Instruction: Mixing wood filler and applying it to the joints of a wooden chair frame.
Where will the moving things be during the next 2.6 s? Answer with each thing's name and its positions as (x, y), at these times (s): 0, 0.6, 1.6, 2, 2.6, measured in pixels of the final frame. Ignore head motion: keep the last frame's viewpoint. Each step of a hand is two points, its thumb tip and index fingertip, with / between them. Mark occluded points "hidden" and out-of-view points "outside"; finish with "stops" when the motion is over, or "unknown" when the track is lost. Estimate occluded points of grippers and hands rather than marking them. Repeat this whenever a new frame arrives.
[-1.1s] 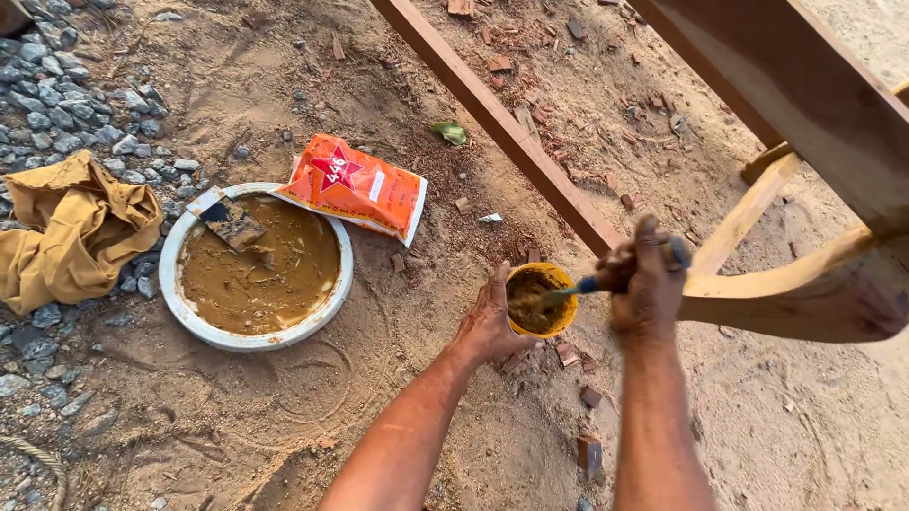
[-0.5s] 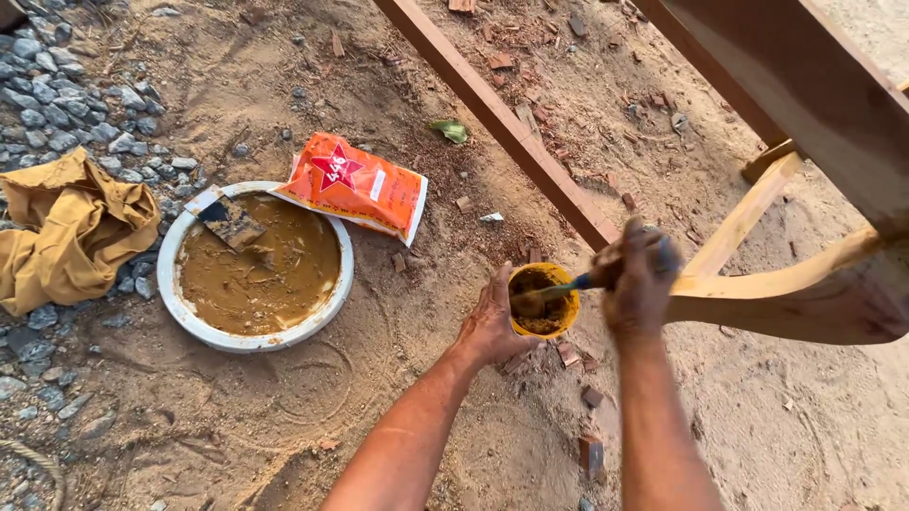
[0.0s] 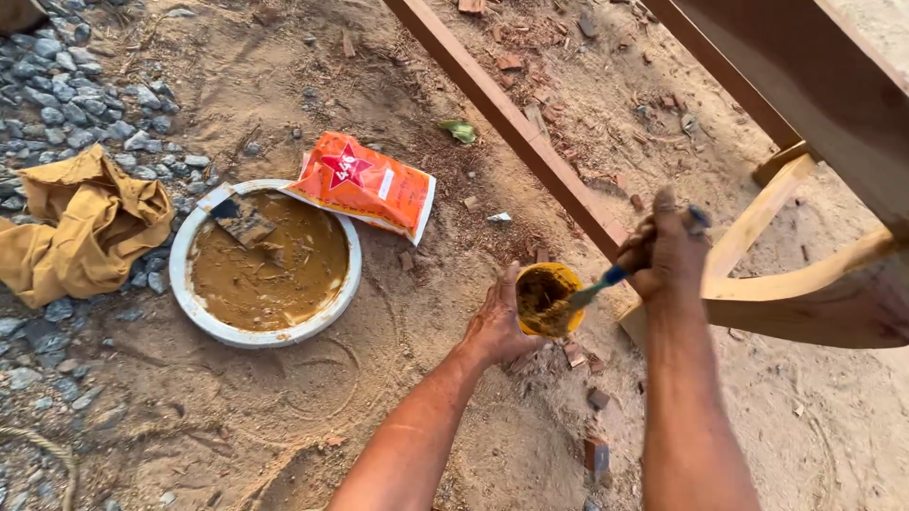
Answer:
wood-handled chisel with blue bands: (625, 268) (600, 264) (593, 290) (632, 287) (613, 285)
left hand: (546, 347)/(513, 261) (540, 342)/(507, 259) (535, 346)/(507, 256) (535, 346)/(508, 255) (486, 317)/(481, 226)
right hand: (664, 195)/(666, 223) (615, 220)/(619, 238) (637, 257)/(624, 271) (683, 241)/(674, 264) (641, 256)/(663, 267)

